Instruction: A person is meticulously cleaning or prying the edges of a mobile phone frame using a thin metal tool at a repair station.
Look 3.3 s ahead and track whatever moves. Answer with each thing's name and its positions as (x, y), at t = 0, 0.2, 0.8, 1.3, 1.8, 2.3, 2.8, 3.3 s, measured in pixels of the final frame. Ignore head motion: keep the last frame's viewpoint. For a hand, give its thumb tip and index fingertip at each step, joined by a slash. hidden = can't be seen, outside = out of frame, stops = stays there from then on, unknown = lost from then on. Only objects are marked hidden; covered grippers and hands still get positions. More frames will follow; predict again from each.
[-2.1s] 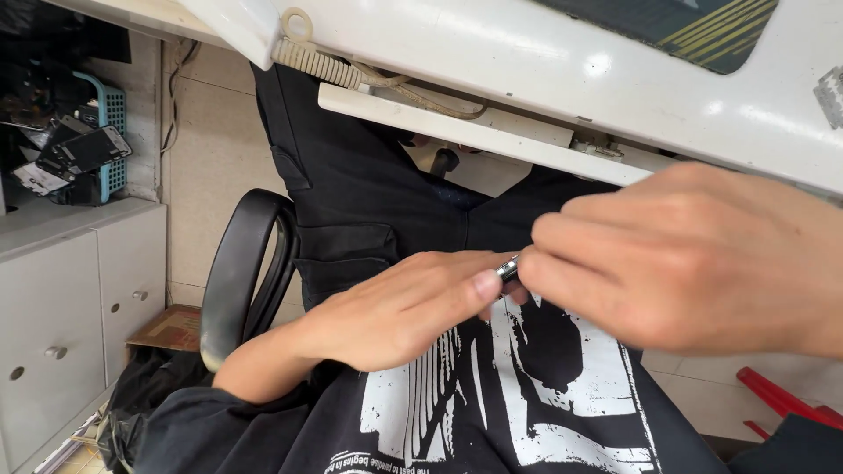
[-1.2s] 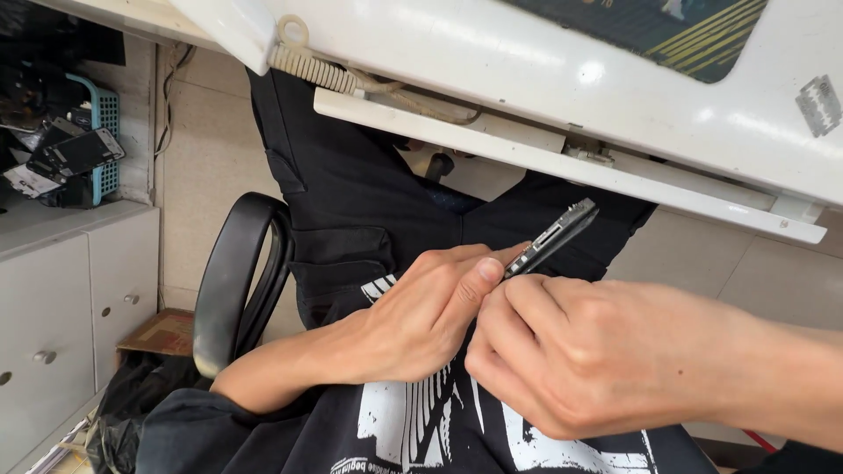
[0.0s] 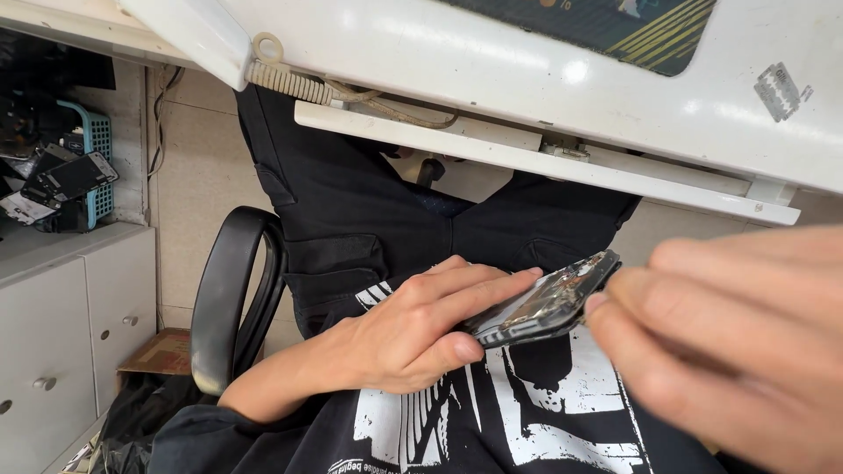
black disassembled phone: (533, 304) (534, 318) (738, 31) outside outside hidden hidden hidden
thin black and gold pry card: hidden (628, 321) (805, 105) outside outside outside outside outside
left hand: (465, 353)/(533, 272) (449, 377)/(536, 265) (535, 138)/(644, 36) unknown
right hand: (639, 366)/(600, 319) (705, 358)/(636, 303) outside outside outside outside outside outside

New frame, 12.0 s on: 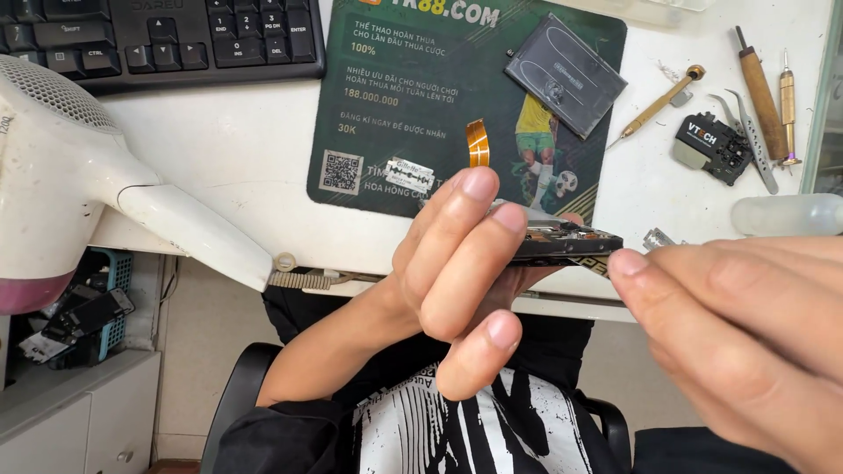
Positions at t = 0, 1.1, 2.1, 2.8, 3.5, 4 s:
black disassembled phone: (547, 241) (540, 238) (541, 211) (541, 213) (533, 204) (532, 197)
left hand: (574, 238)/(494, 317) (560, 229)/(516, 276) (579, 222)/(539, 227) (579, 233)/(521, 229) (553, 198)/(581, 213) (545, 231)/(567, 200)
right hand: (645, 293)/(620, 264) (642, 270)/(601, 243) (640, 227)/(612, 190) (651, 216)/(622, 200) (611, 210)/(602, 203) (575, 208)/(585, 238)

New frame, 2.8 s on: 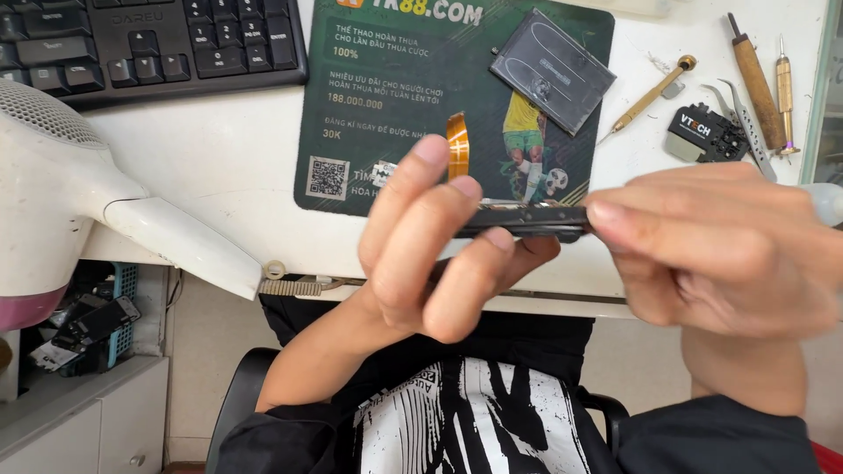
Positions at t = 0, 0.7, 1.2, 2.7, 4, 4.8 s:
black disassembled phone: (507, 221) (502, 212) (497, 205) (491, 225) (519, 213) (501, 210)
left hand: (549, 239)/(485, 239) (523, 204)/(548, 220) (512, 240)/(534, 206) (565, 252)/(492, 251) (588, 239)/(518, 243) (574, 232)/(515, 247)
right hand: (631, 215)/(596, 202) (588, 212)/(578, 205) (554, 210)/(566, 240) (525, 241)/(516, 224) (495, 248)/(505, 262) (490, 246)/(493, 228)

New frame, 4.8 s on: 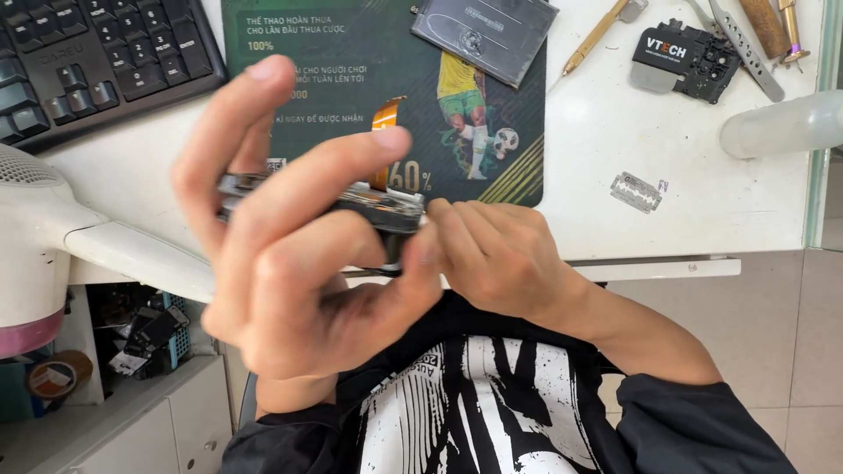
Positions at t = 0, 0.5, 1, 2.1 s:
black disassembled phone: (336, 208) (332, 250) (399, 275) (456, 467)
left hand: (420, 221)/(373, 243) (458, 268)/(246, 221) (392, 322)/(411, 197) outside/(516, 400)
right hand: (426, 230)/(434, 210) (486, 227)/(491, 231) (558, 223)/(574, 209) (560, 456)/(521, 449)

